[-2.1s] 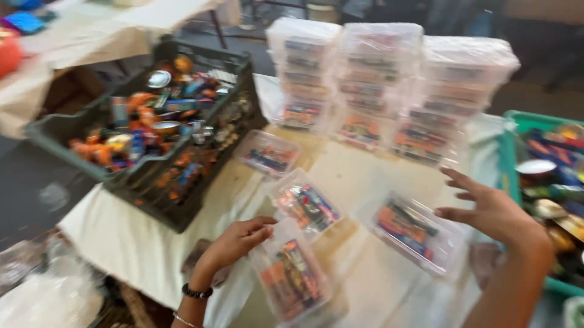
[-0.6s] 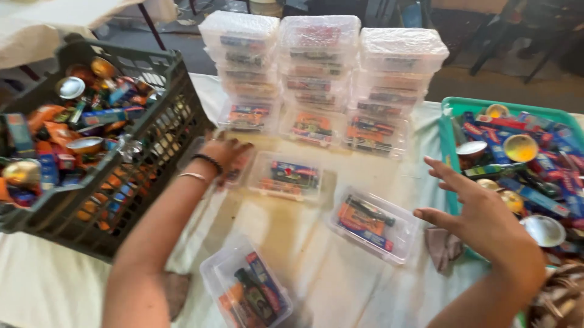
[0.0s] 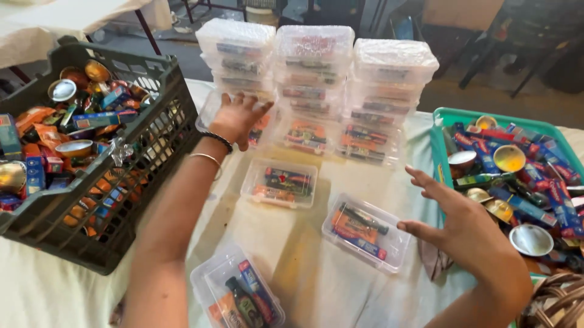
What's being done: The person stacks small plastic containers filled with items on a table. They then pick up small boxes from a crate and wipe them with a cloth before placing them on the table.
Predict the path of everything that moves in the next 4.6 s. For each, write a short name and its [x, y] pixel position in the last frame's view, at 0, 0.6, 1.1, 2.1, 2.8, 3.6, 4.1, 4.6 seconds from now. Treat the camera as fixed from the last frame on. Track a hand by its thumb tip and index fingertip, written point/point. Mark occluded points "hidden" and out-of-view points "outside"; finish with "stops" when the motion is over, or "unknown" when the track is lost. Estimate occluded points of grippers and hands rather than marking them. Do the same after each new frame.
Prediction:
clear plastic container with toiletries: [236, 121] [228, 151] [200, 182] [208, 210] [220, 181] stops
clear plastic container with toiletries: [280, 184] [283, 182] [335, 142] [248, 119] stops
clear plastic container with toiletries: [366, 232] [366, 232] [366, 232] [366, 232] [335, 171] [310, 124] stops
clear plastic container with toiletries: [237, 293] [237, 293] [237, 293] [237, 293] [237, 293] [237, 293] [237, 293] [215, 287]
left hand: [241, 148]/[270, 101] [223, 187]/[254, 120] [195, 220]/[236, 149] [203, 252]/[259, 198] [224, 215]/[250, 165] [241, 194]/[255, 157] [235, 137]/[219, 118] [210, 130]/[196, 114]
right hand: [396, 227]/[409, 163] [297, 215]/[295, 170] [343, 175]/[353, 135] [256, 143]/[256, 111] [341, 204]/[313, 153] [320, 135]/[320, 119] [392, 140]/[413, 138] [220, 323]/[220, 267]

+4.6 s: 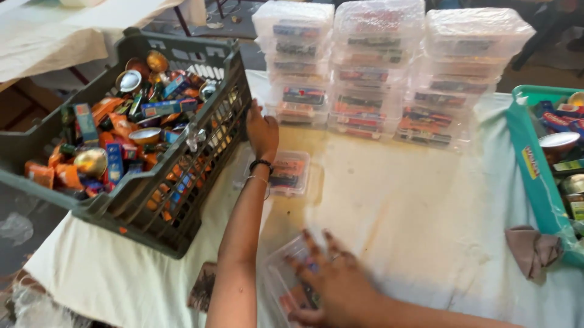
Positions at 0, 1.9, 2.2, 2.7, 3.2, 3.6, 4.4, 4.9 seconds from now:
clear plastic container with toiletries: [277, 172] [277, 172] [277, 172] [289, 155] [304, 84] [303, 88] [305, 96] [306, 90]
clear plastic container with toiletries: [299, 281] [462, 134] [459, 119] [455, 119] [449, 122] [449, 123] [449, 122] [452, 118]
left hand: [267, 117]/[254, 100] [348, 327]/[364, 299] [325, 226]/[336, 188] [291, 183]/[303, 127] [314, 110]/[329, 62] [313, 108]/[329, 75] [338, 125]/[352, 90] [392, 140]/[420, 113]
right hand: [294, 316]/[289, 258] [497, 126]/[507, 125] [495, 132]/[495, 133] [491, 132]/[496, 138] [479, 134]/[493, 132] [473, 136]/[491, 133] [447, 141]/[495, 132] [447, 141]/[502, 126]

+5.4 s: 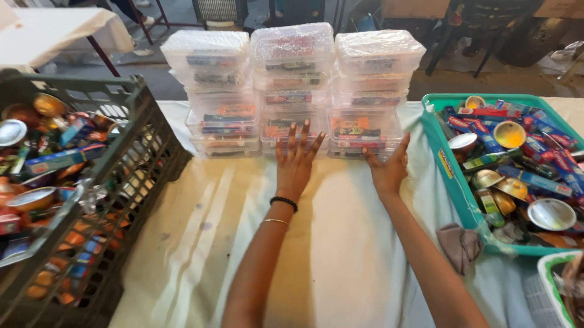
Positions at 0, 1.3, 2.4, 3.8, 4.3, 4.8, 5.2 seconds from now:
stained brown cloth: hidden outside [319, 311] hidden hidden [308, 318] outside
small blue toothpaste box: hidden hidden [121, 216] [230, 298] stops
small dark green bottle: hidden hidden hidden [143, 141] [254, 168] stops
small orange packet: hidden hidden hidden hidden hidden outside [208, 316]
left hand: [304, 153]/[327, 133] outside [24, 105]/[71, 111] [102, 136]/[116, 130] [53, 179]/[34, 169] [5, 110]/[27, 90] [233, 153]/[231, 144]
right hand: [362, 151]/[409, 133] [352, 278]/[349, 253] [330, 300]/[327, 291] unknown

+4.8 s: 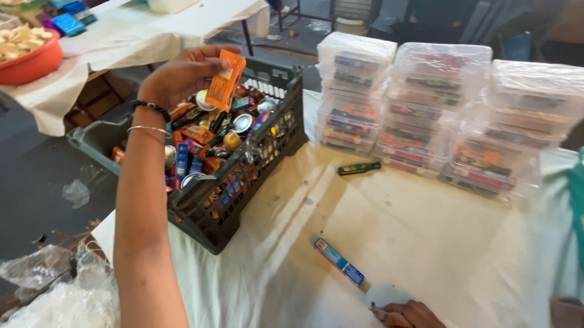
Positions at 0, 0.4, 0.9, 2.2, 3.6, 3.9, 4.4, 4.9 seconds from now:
stained brown cloth: [387, 315] [388, 319] outside [462, 301] [444, 296] [480, 292] [465, 295] [458, 292]
small dark green bottle: [359, 168] [359, 168] [413, 278] [446, 279] [444, 290] [443, 287] [435, 294] [430, 292]
small orange packet: [224, 80] [304, 206] stops
left hand: [228, 73]/[237, 61] [352, 146]/[350, 138] [409, 290]/[409, 271] [439, 309]/[436, 284] [419, 301]/[421, 250] [430, 294]/[418, 251] [428, 307]/[428, 256] [427, 308]/[430, 260]
right hand: [392, 319]/[392, 315] outside/[390, 312] outside [459, 305]/[460, 293] [431, 314]/[426, 300] [485, 304]/[477, 290] [459, 305]/[447, 295] [449, 308]/[442, 301]

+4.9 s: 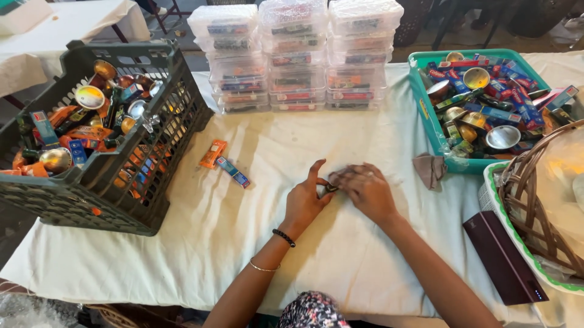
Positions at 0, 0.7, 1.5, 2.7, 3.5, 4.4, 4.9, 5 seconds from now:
stained brown cloth: [347, 176] [356, 173] [353, 172] [345, 175] [362, 166] [354, 168] [361, 166] [365, 164]
right hand: [345, 190]/[339, 188] [353, 174]/[351, 171] [353, 179]/[344, 168] [346, 191]/[336, 185] [357, 179]/[345, 171] [355, 181]/[347, 171] [360, 179]/[349, 174] [362, 174]/[353, 165]

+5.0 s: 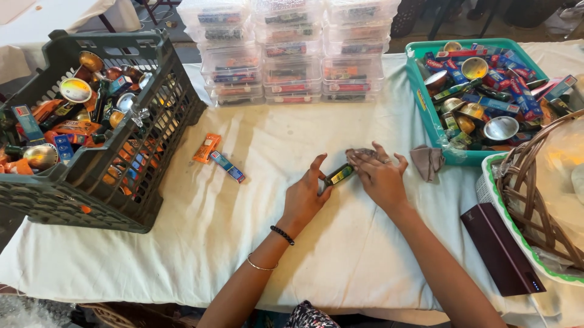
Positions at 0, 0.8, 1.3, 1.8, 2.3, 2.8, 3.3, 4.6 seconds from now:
stained brown cloth: [363, 158] [357, 160] [347, 165] [348, 169] [352, 163] [353, 164] [347, 164] [361, 158]
right hand: [360, 168]/[351, 159] [353, 171]/[347, 161] [347, 179]/[336, 174] [337, 188]/[324, 179] [351, 174]/[346, 164] [364, 160]/[356, 171] [359, 169]/[356, 168] [371, 163]/[364, 153]

